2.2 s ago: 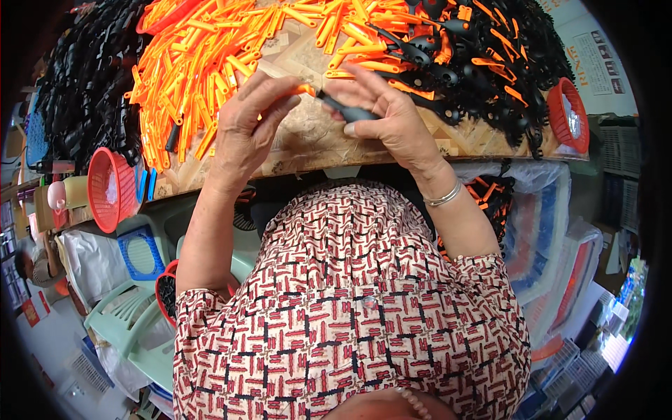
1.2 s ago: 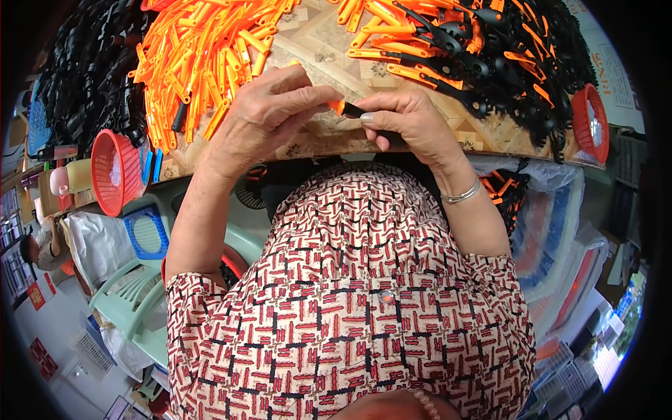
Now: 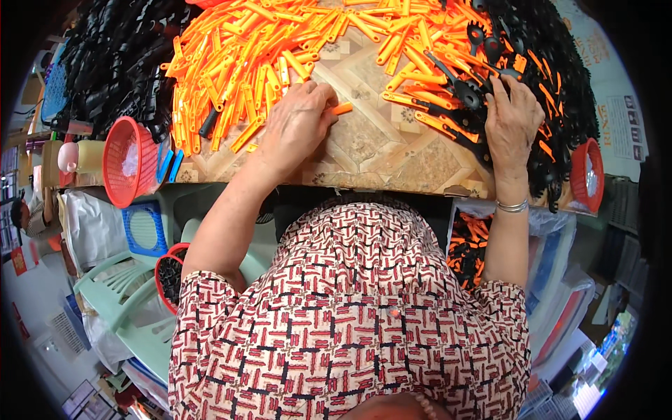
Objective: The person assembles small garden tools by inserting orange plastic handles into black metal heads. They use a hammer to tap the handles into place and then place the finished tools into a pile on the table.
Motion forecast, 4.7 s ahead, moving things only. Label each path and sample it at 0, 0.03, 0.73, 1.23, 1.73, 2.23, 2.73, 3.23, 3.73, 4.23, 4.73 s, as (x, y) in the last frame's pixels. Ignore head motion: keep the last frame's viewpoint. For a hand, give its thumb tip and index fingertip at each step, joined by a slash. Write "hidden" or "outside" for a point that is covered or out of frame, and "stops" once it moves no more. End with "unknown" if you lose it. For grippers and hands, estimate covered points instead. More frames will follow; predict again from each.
black pasta server head: hidden hidden hidden hidden hidden hidden (508, 23) (427, 100) (408, 145) (408, 162) (418, 181)
orange handle half: hidden hidden hidden hidden hidden hidden (372, 63) (356, 98) (366, 125) (376, 145) (390, 160)
left hand: (328, 109)/(326, 98) (327, 105)/(325, 94) (321, 48)/(335, 46) (312, 28)/(320, 24) (418, 61)/(396, 54) (399, 57)/(396, 55) (378, 69)/(383, 76) (367, 104)/(365, 90) (359, 132)/(368, 116) (362, 150)/(374, 140) (386, 163)/(390, 155)
right hand: (491, 97)/(495, 79) (490, 97)/(494, 79) (495, 98)/(489, 81) (490, 54)/(488, 41) (531, 27)/(531, 25) (479, 5)/outside (508, 18)/(504, 9) (424, 79)/(402, 94) (396, 134)/(388, 133) (391, 156)/(385, 154) (407, 179)/(413, 173)

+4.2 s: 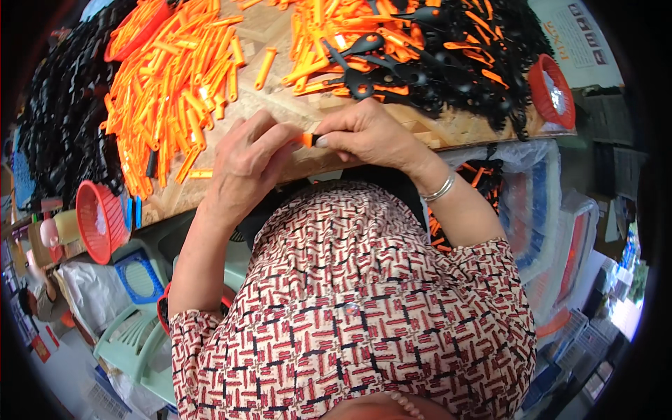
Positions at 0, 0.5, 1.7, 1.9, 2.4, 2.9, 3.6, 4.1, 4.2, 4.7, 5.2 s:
black pasta server head: (341, 144) (354, 161) (358, 166) (358, 157) (358, 136) (352, 147) (350, 149) stops
orange handle half: (298, 138) (318, 148) (320, 164) (314, 148) (309, 142) (312, 136) (308, 140) (307, 142) stops
orange handle half: (202, 173) (202, 173) (202, 173) (202, 173) (213, 171) (309, 132) (307, 137) (305, 141) stops
left hand: (286, 147)/(294, 134) (315, 152)/(316, 144) (317, 168)/(322, 157) (314, 156)/(316, 137) (215, 180)/(224, 156) (306, 127)/(300, 113) (302, 132)/(301, 119) (300, 136)/(296, 131) (301, 139)/(298, 132) stops
right hand: (321, 142)/(316, 142) (341, 162)/(346, 155) (338, 177)/(350, 168) (337, 152)/(335, 137) (357, 144)/(345, 125) (348, 152)/(345, 133) (345, 152)/(341, 139) (349, 159)/(330, 137) (349, 160)/(330, 138) (343, 155)/(334, 133) (343, 153)/(326, 137)

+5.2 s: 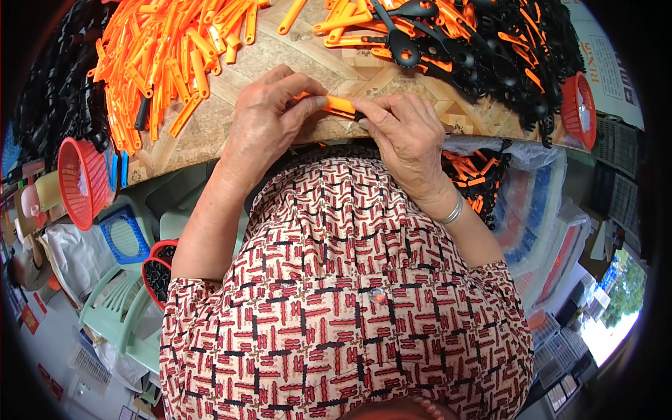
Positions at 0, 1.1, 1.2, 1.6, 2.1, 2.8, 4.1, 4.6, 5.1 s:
black pasta server head: (376, 120) hidden hidden (404, 107) stops
orange handle half: (331, 107) (327, 96) (325, 84) (333, 81) stops
orange handle half: (331, 103) (327, 95) (325, 84) (333, 81) stops
orange handle half: (292, 14) (292, 14) (292, 14) (295, 13) (285, 21) (289, 19) (293, 1) (329, 35) (331, 41)
black pasta server head: hidden hidden hidden hidden hidden hidden outside (412, 13) (410, 19)
black slotted spoon head: (400, 44) (400, 44) (400, 44) (406, 23) (412, 1) hidden hidden hidden hidden
left hand: (321, 102)/(317, 91) (322, 93)/(316, 85) (308, 47)/(301, 41) (297, 14)/(283, 10) (288, 27)/(281, 18) (288, 30)/(288, 17) (295, 8)/outside (330, 43)/(327, 24) (329, 47)/(327, 32)
right hand: (369, 120)/(355, 99) (369, 121)/(360, 99) (371, 110)/(363, 88) (397, 35)/(406, 31) outside outside outside (397, 18)/(399, 2) (389, 29)/(393, 13)

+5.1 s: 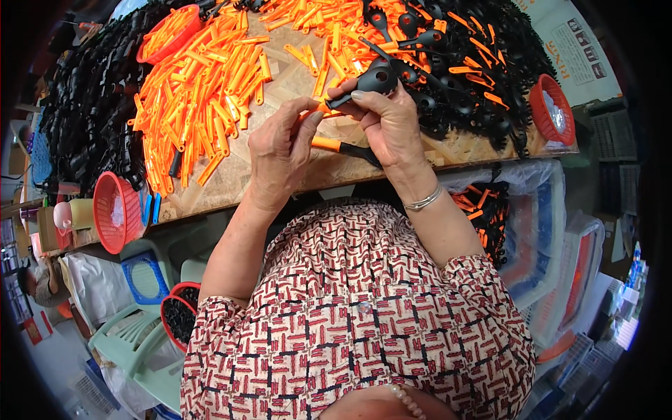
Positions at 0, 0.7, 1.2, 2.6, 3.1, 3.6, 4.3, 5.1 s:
orange handle half: (313, 110) (301, 130) (293, 153) (293, 137) (321, 164) (329, 153) (334, 166) (342, 167)
black pasta server head: (372, 81) (375, 124) (331, 152) (331, 139) (359, 175) (371, 167) (368, 186) (367, 188)
small mallet with yellow and black head: hidden hidden hidden (132, 81) (233, 121) (212, 95) (301, 108) (366, 132)
orange handle half: hidden hidden hidden hidden hidden (231, 113) (313, 148) (341, 164)
left hand: (315, 115)/(312, 103) (308, 136)/(310, 120) (299, 168)/(299, 146) (126, 80)/(139, 88) (222, 153)/(235, 150) (230, 121)/(221, 106) (298, 154)/(301, 142) (331, 158)/(327, 150)
right hand: (357, 93)/(358, 79) (405, 127)/(376, 92) (345, 162)/(329, 145) (343, 146)/(330, 131) (369, 181)/(359, 163) (375, 173)/(367, 154) (362, 191)/(368, 182) (360, 189)/(366, 170)

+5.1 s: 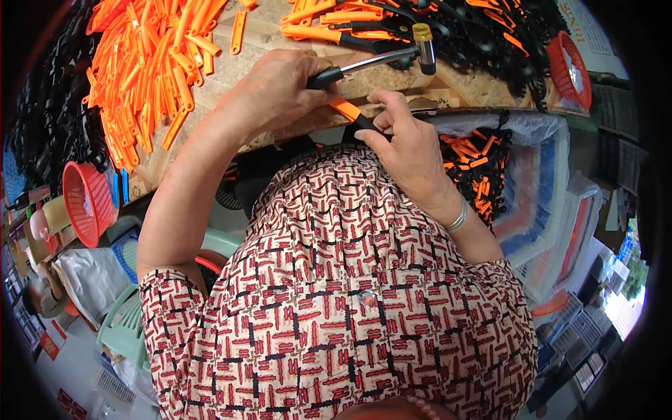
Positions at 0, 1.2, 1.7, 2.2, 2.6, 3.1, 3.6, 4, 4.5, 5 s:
black pasta server head: (383, 49) (383, 49) (383, 49) (383, 49) (383, 49) (383, 49) (383, 49) (366, 45) (394, 140) (394, 149)
orange handle half: (312, 33) (312, 33) (312, 33) (312, 33) (312, 33) (312, 33) (312, 33) (304, 34) (352, 104) (358, 110)
orange handle half: (312, 33) (312, 33) (312, 33) (312, 33) (312, 33) (312, 33) (312, 33) (304, 34) (352, 104) (358, 110)
black pasta server head: (372, 130) hidden (363, 135) (375, 158) (377, 162) (374, 160) hidden hidden hidden hidden
small mallet with yellow and black head: (368, 64) (372, 76) (373, 75) (292, 43) (327, 124) (235, 91) (188, 77) (243, 13) (243, 21) (380, 64)
orange handle half: (237, 33) (237, 33) (237, 33) (237, 33) (237, 33) (237, 33) (237, 33) (237, 33) (259, 43) (349, 113)
left hand: (325, 96)/(319, 87) (333, 107)/(327, 90) (335, 105)/(330, 89) (285, 92)/(286, 60) (292, 167)/(310, 133) (238, 152)/(215, 115) (194, 116)/(199, 99) (251, 46)/(225, 41) (244, 57)/(238, 53) (343, 109)/(335, 99)
right hand: (363, 132)/(369, 109) (359, 137)/(353, 115) (363, 134)/(355, 108) (360, 139)/(360, 120) (363, 141)/(365, 133) (359, 138)/(357, 132) (504, 123)/(506, 115) (361, 45)/(366, 47) (385, 132)/(385, 133) (376, 125)/(370, 135)

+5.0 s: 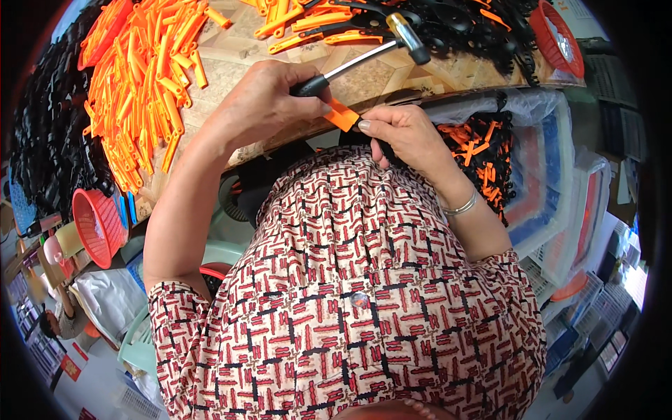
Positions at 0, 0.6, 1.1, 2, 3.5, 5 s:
orange handle half: (340, 111) (342, 104) (338, 98) hidden hidden hidden
orange handle half: (340, 111) (342, 104) (338, 98) hidden hidden hidden
small mallet with yellow and black head: (355, 62) (284, 113) (273, 95) (213, 81) (343, 56) (275, 124)
orange handle half: (330, 115) (263, 170) (255, 154) (241, 141) (334, 111) (328, 105)
black utensil with orange handle: (313, 35) (313, 35) (315, 34) (318, 33) (356, 127) (352, 128)
left hand: (324, 112)/(316, 103) (269, 156)/(256, 138) (252, 145)/(245, 108) (232, 126)/(232, 105) (335, 98)/(328, 70) (259, 172)/(254, 136)
right hand: (362, 123)/(358, 134) (363, 124)/(358, 141) (363, 119)/(359, 134) (354, 29)/(355, 27) (353, 131)/(354, 134) (348, 125)/(349, 137)

